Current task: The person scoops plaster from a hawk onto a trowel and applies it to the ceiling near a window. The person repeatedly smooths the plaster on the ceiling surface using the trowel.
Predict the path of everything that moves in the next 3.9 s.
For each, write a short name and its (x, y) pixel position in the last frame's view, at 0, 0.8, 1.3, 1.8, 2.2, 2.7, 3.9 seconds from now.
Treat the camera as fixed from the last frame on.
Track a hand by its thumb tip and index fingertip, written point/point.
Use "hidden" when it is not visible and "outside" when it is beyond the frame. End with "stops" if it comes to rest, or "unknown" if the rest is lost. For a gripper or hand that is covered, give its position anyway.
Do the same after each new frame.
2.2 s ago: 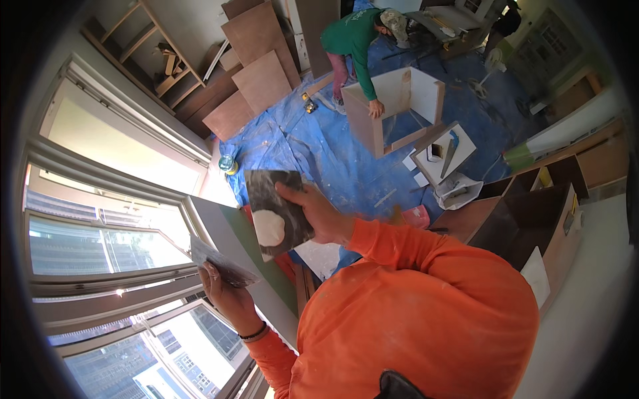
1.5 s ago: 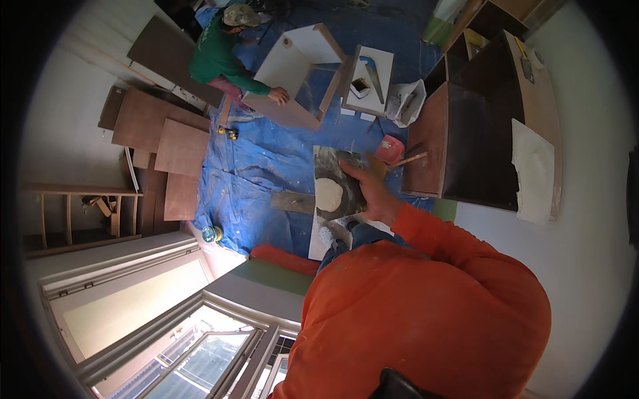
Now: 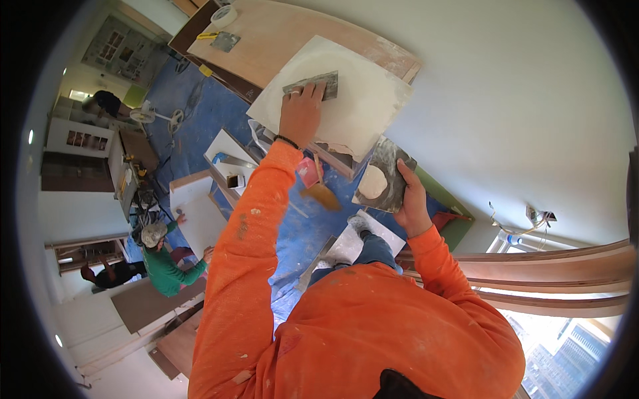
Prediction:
flat metal plastering blade: (313, 87) (327, 88) (330, 75) (353, 101) (267, 216) (294, 194) (295, 124)
dark metal plate used as a plaster hawk: (384, 176) (374, 167) (378, 166) (401, 159) (318, 168) (340, 178) (399, 159)
left hand: (311, 101)/(322, 82) (331, 102)/(333, 88) (324, 83)/(329, 76) (345, 112)/(356, 97) (272, 231)/(265, 197) (292, 206)/(295, 188) (288, 145)/(292, 134)
right hand: (401, 161)/(389, 155) (392, 152)/(377, 147) (394, 150)/(381, 146) (414, 149)/(400, 139) (329, 144)/(305, 144) (356, 151)/(329, 148) (417, 142)/(393, 127)

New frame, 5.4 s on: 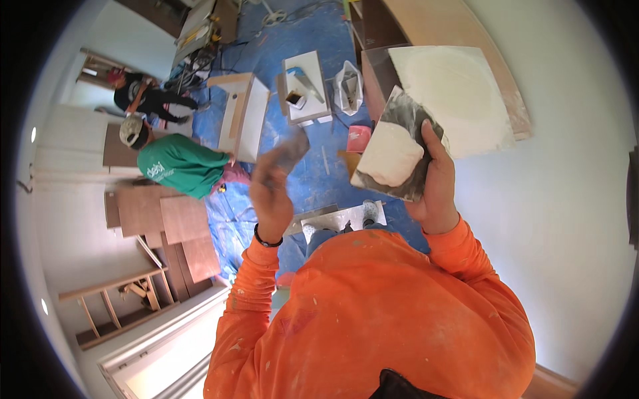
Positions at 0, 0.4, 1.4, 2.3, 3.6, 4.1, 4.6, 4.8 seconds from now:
flat metal plastering blade: (287, 155) (274, 171) (200, 323) (216, 354) outside hidden hidden hidden
dark metal plate used as a plaster hawk: (397, 147) (307, 178) (235, 283) (201, 293) (234, 357) (257, 391) (229, 397) (214, 375)
left hand: (281, 171)/(283, 156) (257, 178)/(265, 165) (208, 327)/(193, 324) (224, 356)/(220, 353) outside unknown
right hand: (420, 126)/(390, 123) (317, 140)/(295, 149) (223, 260)/(230, 270) (185, 277)/(186, 286) (218, 350)/(222, 359) (244, 395)/outside (233, 398)/outside (205, 376)/(208, 381)

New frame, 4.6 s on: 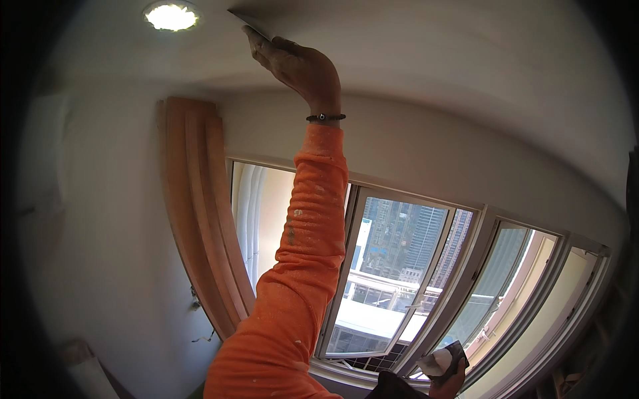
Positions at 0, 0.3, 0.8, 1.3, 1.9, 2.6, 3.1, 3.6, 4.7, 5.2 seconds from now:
flat metal plastering blade: (254, 27) (277, 20) (449, 38) (561, 131) (234, 23) (548, 71) (541, 352) (420, 265) (428, 36) (527, 121)
dark metal plate used as a plaster hawk: (444, 361) (462, 378) outside outside (472, 383) outside (496, 388) (465, 362) (475, 375) (486, 382)
left hand: (278, 40)/(247, 27) (307, 36)/(269, 25) (479, 59)/(441, 33) (558, 152)/(559, 120) (253, 33)/(236, 24) (558, 87)/(540, 51) (518, 360)/(546, 342) (395, 278)/(417, 268) (453, 53)/(427, 23) (519, 128)/(518, 97)
right hand: (439, 361)/(446, 351) (473, 375)/(473, 367) outside outside (487, 374)/(481, 370) outside/(495, 395) (504, 395)/(509, 382) (461, 361)/(464, 349) (486, 373)/(484, 360) (487, 381)/(489, 368)

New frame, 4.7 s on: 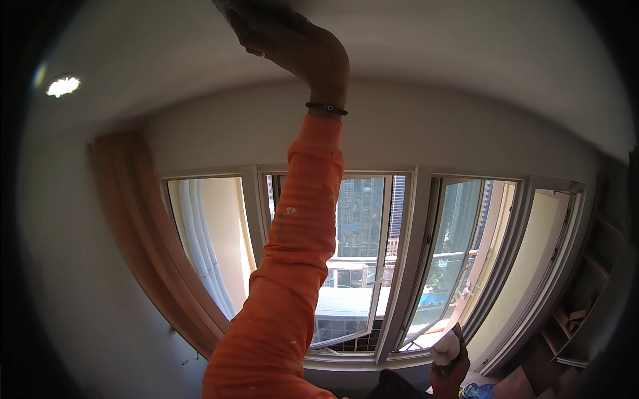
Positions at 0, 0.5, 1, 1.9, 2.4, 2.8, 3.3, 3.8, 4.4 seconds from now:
flat metal plastering blade: (245, 8) (401, 52) (346, 29) (238, 10) (477, 59) (114, 80) outside (285, 32) (147, 53)
dark metal plate used as a plaster hawk: (447, 348) (464, 353) (439, 338) (453, 349) (468, 360) (453, 343) (454, 356) (457, 360) (440, 352)
left hand: (287, 11)/outside (398, 65)/(371, 25) (171, 47)/(141, 53) outside (476, 84)/(470, 38) (135, 68)/(107, 76) outside (310, 55)/(272, 28) (169, 52)/(135, 56)
right hand: (459, 345)/(454, 331) (465, 352)/(464, 337) (436, 335)/(440, 321) (450, 349)/(460, 332) (481, 355)/(478, 343) (452, 345)/(459, 327) (462, 356)/(463, 344) (466, 358)/(460, 344) (450, 346)/(442, 341)

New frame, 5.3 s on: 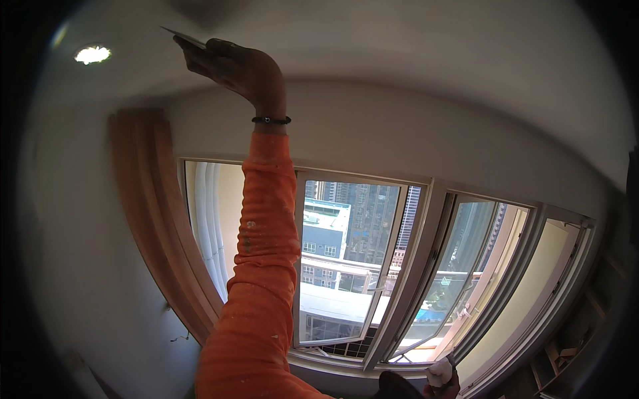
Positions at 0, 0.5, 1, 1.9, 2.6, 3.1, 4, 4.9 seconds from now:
flat metal plastering blade: (188, 39) (164, 25) (512, 70) (206, 27) (439, 286) (321, 358) (315, 343) (231, 363)
dark metal plate used as a plaster hawk: (441, 372) (433, 366) (449, 382) (429, 371) (443, 384) (383, 353) (336, 334) (357, 378)
left hand: (219, 42)/(184, 36) (196, 21)/(152, 27) (508, 92)/(519, 58) (232, 29)/(189, 27) (427, 294)/(434, 278) (313, 353)/(319, 353) (301, 355)/(317, 345) (242, 375)/(240, 370)
right hand: (449, 367)/(446, 358) (433, 367)/(435, 360) (461, 383)/(461, 370) (440, 370)/(437, 359) (465, 385)/(457, 372) (408, 352)/(395, 342) (350, 341)/(323, 338) (373, 370)/(365, 366)

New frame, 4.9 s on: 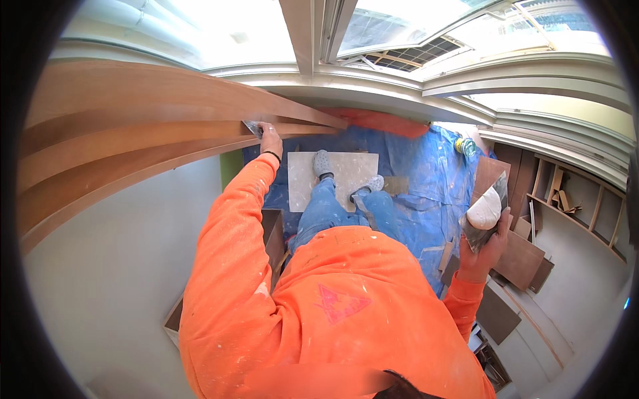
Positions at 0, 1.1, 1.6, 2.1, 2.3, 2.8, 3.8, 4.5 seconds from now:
flat metal plastering blade: (254, 129) (424, 158) (432, 165) (414, 128) (467, 245) (446, 137) (491, 149) hidden
dark metal plate used as a plaster hawk: (485, 211) (503, 176) (508, 182) (477, 209) (487, 196) (507, 213) (565, 202) (556, 202)
left hand: (275, 140)/(269, 131) (403, 147)/(416, 139) (412, 164)/(424, 144) (395, 145)/(406, 126) (449, 257)/(468, 251) (439, 145)/(444, 123) (482, 158)/(485, 128) unknown
right hand: (508, 213)/(499, 197) (534, 195)/(526, 162) (540, 207)/(529, 170) (507, 207)/(477, 184) (504, 197)/(489, 182) (529, 218)/(524, 195) (577, 212)/(581, 195) (554, 201)/(562, 191)

